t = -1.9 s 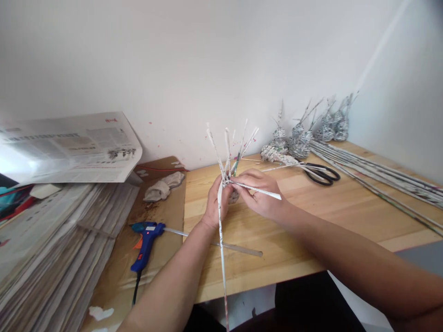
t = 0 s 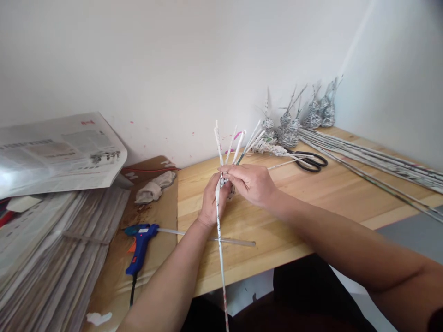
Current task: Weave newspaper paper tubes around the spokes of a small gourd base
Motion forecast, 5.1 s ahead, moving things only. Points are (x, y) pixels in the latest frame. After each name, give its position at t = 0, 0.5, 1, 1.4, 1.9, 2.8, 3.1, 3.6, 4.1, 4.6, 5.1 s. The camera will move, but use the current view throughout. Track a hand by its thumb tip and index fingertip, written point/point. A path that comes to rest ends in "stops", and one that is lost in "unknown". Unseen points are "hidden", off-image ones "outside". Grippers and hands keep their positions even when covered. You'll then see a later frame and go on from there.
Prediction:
woven newspaper gourd with paper tube spokes: (226, 186) (220, 185) (217, 187) (218, 189) (223, 189) (224, 185) (224, 185) (221, 187) (220, 188) (221, 189) (214, 185)
left hand: (230, 182)/(232, 178) (216, 173)/(223, 172) (215, 176)/(221, 168) (219, 179)/(224, 179) (226, 181)/(229, 184) (228, 182)/(233, 177) (229, 182)/(232, 178) (230, 185)/(232, 185) (224, 183)/(225, 180) (224, 182)/(223, 179) (214, 175)/(213, 173)
right hand: (227, 176)/(219, 173) (228, 174)/(222, 171) (225, 178)/(219, 176) (224, 181)/(220, 177) (225, 176)/(231, 178) (226, 171)/(233, 173) (230, 174)/(225, 173) (225, 181)/(220, 181) (228, 172)/(227, 174) (232, 168)/(233, 174) (223, 181)/(234, 190)

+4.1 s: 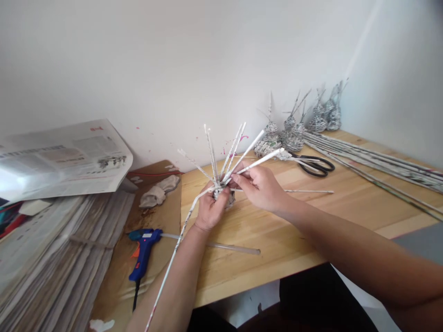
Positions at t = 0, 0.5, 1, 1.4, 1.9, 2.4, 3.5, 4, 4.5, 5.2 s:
woven newspaper gourd with paper tube spokes: (224, 193) (225, 194) (218, 190) (218, 189) (227, 194) (232, 196) (226, 195) (224, 193) (228, 193) (227, 189)
left hand: (228, 188)/(229, 185) (228, 187)/(227, 184) (218, 179)/(217, 177) (220, 180)/(218, 178) (231, 186)/(230, 188) (240, 191)/(233, 186) (238, 189)/(231, 182) (235, 196)/(228, 187) (239, 191)/(232, 184) (241, 193)/(231, 179)
right hand: (232, 177)/(231, 180) (236, 173)/(237, 179) (228, 186)/(238, 195) (230, 172)/(233, 179) (235, 173)/(236, 172) (234, 176)/(237, 175) (233, 177)/(234, 180) (232, 184)/(226, 183) (231, 178)/(234, 181) (230, 178)/(232, 177)

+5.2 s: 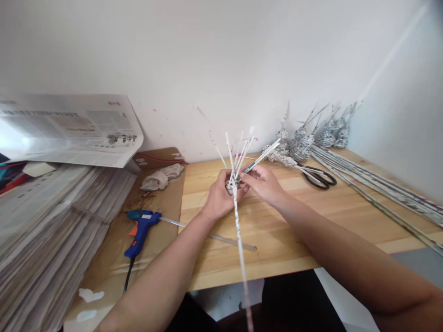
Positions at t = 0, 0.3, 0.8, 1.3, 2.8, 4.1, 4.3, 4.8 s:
woven newspaper gourd with paper tube spokes: (233, 184) (234, 186) (235, 187) (234, 186) (237, 191) stops
left hand: (246, 191)/(237, 176) (246, 193)/(236, 176) (242, 193)/(235, 180) (243, 193)/(234, 176) (241, 191)/(237, 181) (240, 185)/(235, 188) (240, 186)/(234, 187) (234, 178)/(232, 183)
right hand: (238, 174)/(239, 174) (240, 175)/(249, 174) (238, 181)/(237, 182) (236, 182)/(237, 183) (240, 180)/(238, 180) (236, 189)/(239, 184) (234, 188)/(239, 183) (233, 187)/(240, 183)

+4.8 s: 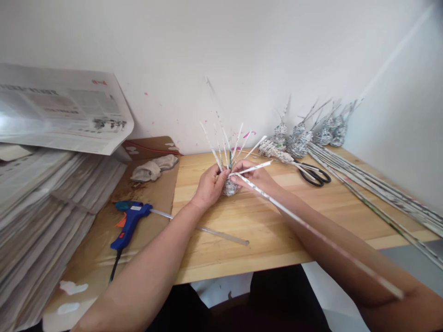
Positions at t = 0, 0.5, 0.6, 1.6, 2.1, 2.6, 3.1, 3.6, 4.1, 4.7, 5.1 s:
right hand: (228, 180)/(236, 176) (230, 169)/(232, 175) (231, 167)/(233, 174) (231, 169)/(234, 171) (230, 171)/(237, 172) (232, 172)/(237, 172) (234, 172)/(240, 170) (233, 170)/(239, 171) (232, 166)/(236, 169) stops

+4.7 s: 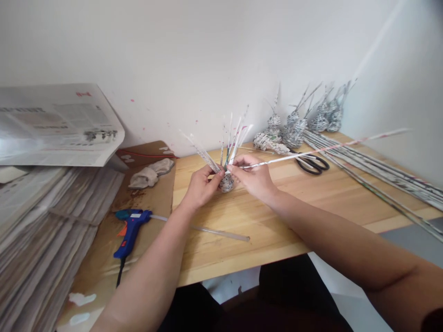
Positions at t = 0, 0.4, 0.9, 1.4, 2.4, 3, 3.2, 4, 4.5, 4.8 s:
right hand: (227, 167)/(232, 168) (229, 164)/(233, 167) (233, 162)/(237, 165) (229, 160)/(233, 174) (229, 172)/(229, 172) (231, 173)/(227, 176) (232, 174)/(227, 176) (233, 172)/(227, 174) (231, 173)/(230, 175) (232, 172)/(231, 171)

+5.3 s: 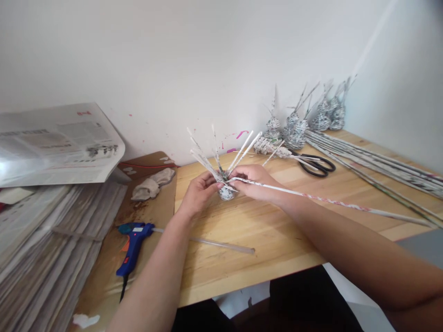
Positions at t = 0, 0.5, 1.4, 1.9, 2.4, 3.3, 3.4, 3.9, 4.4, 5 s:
left hand: (226, 186)/(225, 175) (226, 188)/(225, 176) (230, 187)/(230, 176) (229, 186)/(219, 175) (228, 185)/(224, 180) (225, 183)/(221, 182) (225, 183)/(222, 184) (228, 182)/(222, 183) (226, 185)/(223, 182) (225, 184)/(220, 184)

